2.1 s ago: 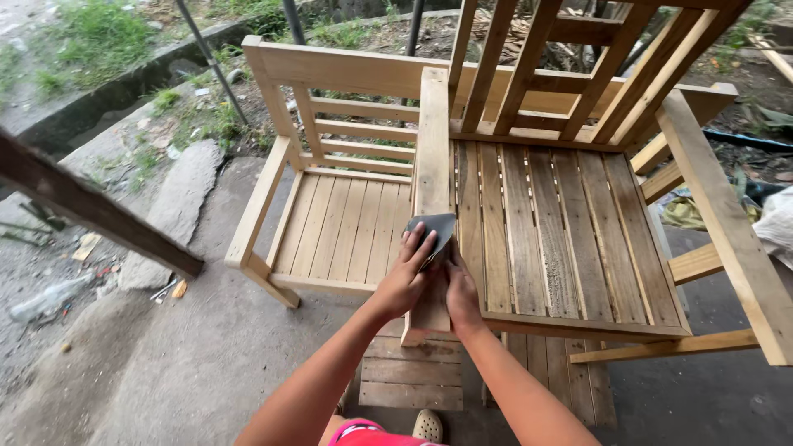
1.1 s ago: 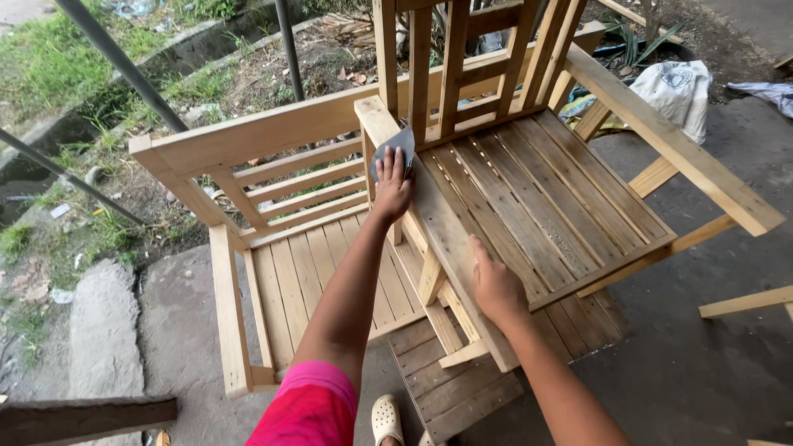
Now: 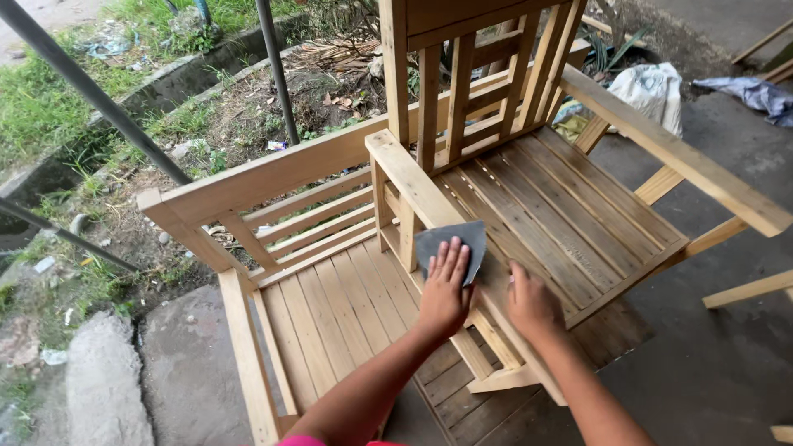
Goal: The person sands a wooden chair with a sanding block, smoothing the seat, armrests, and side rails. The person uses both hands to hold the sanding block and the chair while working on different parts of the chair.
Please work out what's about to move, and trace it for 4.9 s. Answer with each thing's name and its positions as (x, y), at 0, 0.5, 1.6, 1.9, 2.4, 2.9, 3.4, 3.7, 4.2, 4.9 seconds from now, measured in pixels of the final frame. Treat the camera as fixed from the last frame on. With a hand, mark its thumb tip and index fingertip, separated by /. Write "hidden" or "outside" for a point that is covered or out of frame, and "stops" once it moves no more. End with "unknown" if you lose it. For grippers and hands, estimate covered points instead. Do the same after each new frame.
gray sandpaper sheet: (451, 251) (396, 168) (376, 159) (409, 196) (389, 180) (358, 157) (354, 146) (343, 150) (346, 148) (342, 154)
left hand: (468, 280)/(463, 245) (408, 199)/(409, 164) (393, 179)/(386, 147) (424, 226)/(416, 189) (407, 199)/(393, 167) (374, 164)/(370, 140) (371, 143)/(370, 139) (372, 143)/(369, 131) (361, 150)/(364, 131) (363, 147)/(365, 132)
right hand: (512, 279)/(511, 261) (497, 270)/(501, 257) (484, 260)/(491, 246) (456, 234)/(467, 217) (414, 222)/(418, 192) (397, 209)/(403, 175) (389, 199)/(396, 167) (373, 182)/(380, 152) stops

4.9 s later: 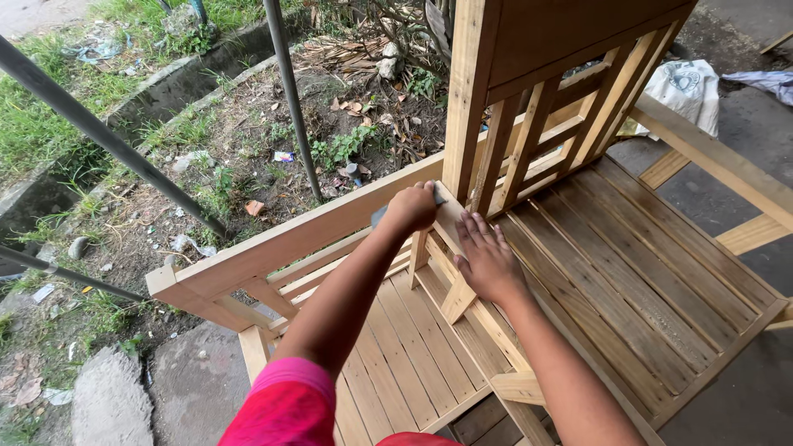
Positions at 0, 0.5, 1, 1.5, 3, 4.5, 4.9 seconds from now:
gray sandpaper sheet: (404, 207) (407, 205) (433, 185) (435, 178) (417, 198) (414, 202) (435, 192)
left hand: (431, 200)/(431, 179) (431, 197)/(427, 188) (440, 187)/(435, 191) (448, 183)/(431, 190) (429, 198)/(429, 202) (434, 207)/(434, 188) (439, 200)/(439, 190)

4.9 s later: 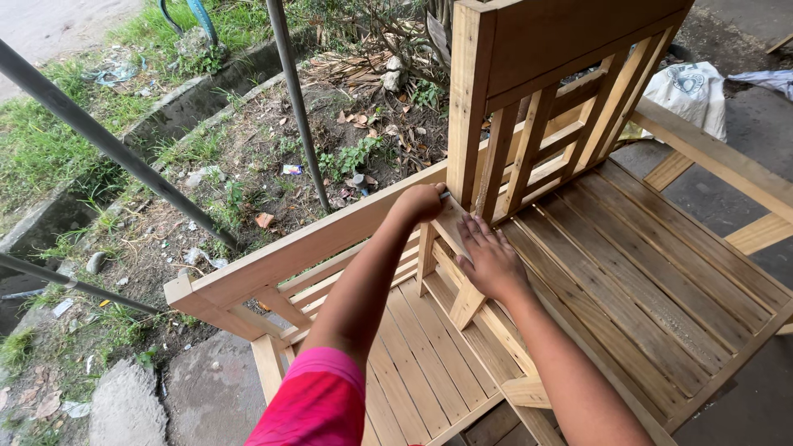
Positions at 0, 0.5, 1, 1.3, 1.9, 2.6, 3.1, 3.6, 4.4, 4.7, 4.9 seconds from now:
gray sandpaper sheet: (436, 196) (422, 200) (420, 222) (419, 223) (425, 232) (426, 215) (431, 227) (425, 234) (421, 217) (460, 264) (422, 225)
left hand: (440, 203)/(440, 194) (426, 192)/(433, 206) (418, 196)/(432, 205) (411, 199)/(429, 208) (403, 203)/(422, 200) (429, 206)/(423, 196) (449, 233)/(445, 199) (463, 240)/(457, 212) (460, 212)/(448, 186) (489, 273)/(488, 242) (454, 228)/(450, 199)
right hand: (457, 256)/(461, 219) (462, 258)/(462, 221) (461, 257)/(464, 220) (462, 258)/(463, 220) (463, 258)/(465, 221) (465, 254)/(464, 223) (485, 245)/(484, 217) (508, 261)/(513, 265) (509, 266)/(514, 266) (519, 266)/(515, 255) (539, 292)/(533, 277)

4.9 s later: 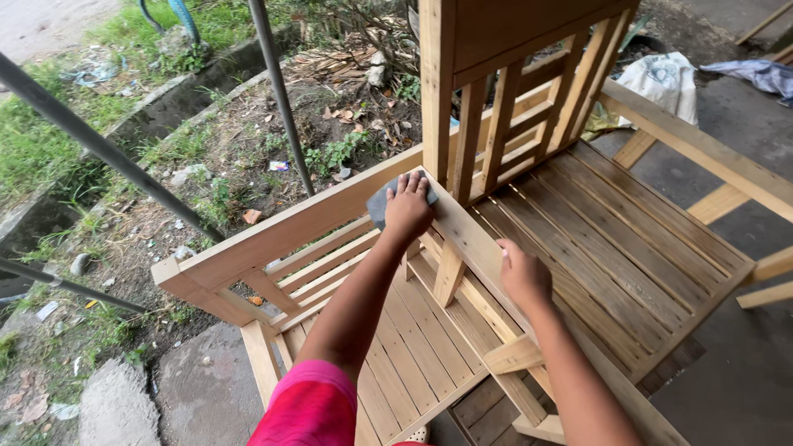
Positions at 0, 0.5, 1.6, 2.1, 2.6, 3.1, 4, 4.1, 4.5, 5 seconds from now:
gray sandpaper sheet: (396, 201) (400, 208) (408, 215) (411, 216) (416, 218) (385, 197) (386, 199) (383, 191) (387, 195) (410, 220)
left hand: (426, 202)/(423, 175) (429, 215)/(433, 184) (448, 213)/(447, 191) (446, 215)/(446, 189) (444, 217)/(446, 197) (419, 195)/(420, 171) (421, 199)/(414, 173) (418, 183)/(412, 163) (417, 188)/(413, 163) (432, 225)/(440, 209)
right hand: (505, 257)/(500, 244) (538, 285)/(535, 280) (540, 295)/(541, 289) (539, 295)/(540, 290) (537, 295)/(538, 289) (537, 297)/(537, 290) (463, 275)/(470, 241) (464, 274)/(470, 241) (466, 275)/(470, 242) (494, 275)/(502, 249)

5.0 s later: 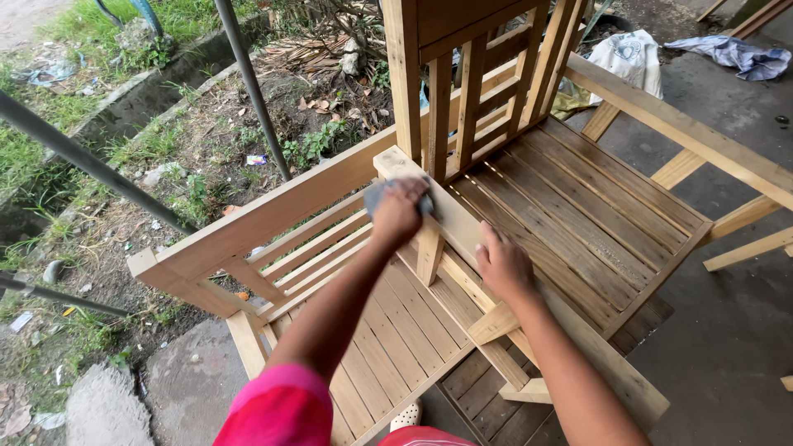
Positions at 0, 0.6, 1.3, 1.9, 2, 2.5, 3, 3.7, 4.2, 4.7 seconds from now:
gray sandpaper sheet: (395, 198) (426, 225) (408, 206) (389, 201) (420, 225) (423, 223) (409, 208) (450, 255) (451, 249) (444, 235)
left hand: (417, 201)/(424, 186) (445, 233)/(450, 213) (433, 211)/(440, 182) (421, 202)/(422, 182) (443, 234)/(432, 218) (444, 230)/(451, 210) (444, 211)/(447, 191) (479, 263)/(491, 242) (476, 257)/(488, 238) (463, 238)/(475, 222)
right hand: (479, 245)/(485, 220) (518, 271)/(517, 254) (524, 269)/(524, 260) (529, 263)/(526, 258) (528, 261)/(526, 255) (525, 261)/(525, 257) (521, 266)/(523, 265) stops

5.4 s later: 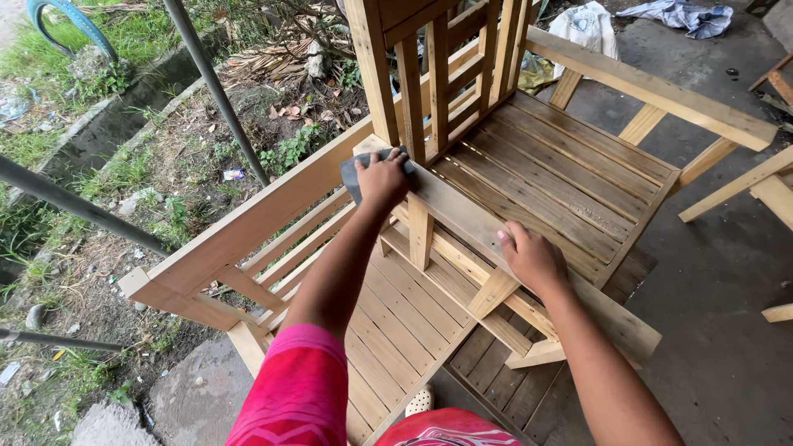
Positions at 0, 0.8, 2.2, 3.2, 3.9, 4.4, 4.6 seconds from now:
gray sandpaper sheet: (373, 171) (427, 214) (428, 212) (582, 321) (512, 273) (510, 268) (592, 329)
left hand: (402, 175)/(408, 156) (451, 224)/(463, 200) (453, 217)/(453, 193) (578, 341)/(613, 311) (531, 288)/(536, 252) (528, 286)/(541, 258) (607, 360)/(635, 323)
right hand: (502, 233)/(510, 230) (503, 232)/(508, 228) (582, 284)/(575, 267) (644, 296)/(613, 293) (680, 320)/(634, 305) (740, 380)/(664, 343) (735, 383)/(660, 348)

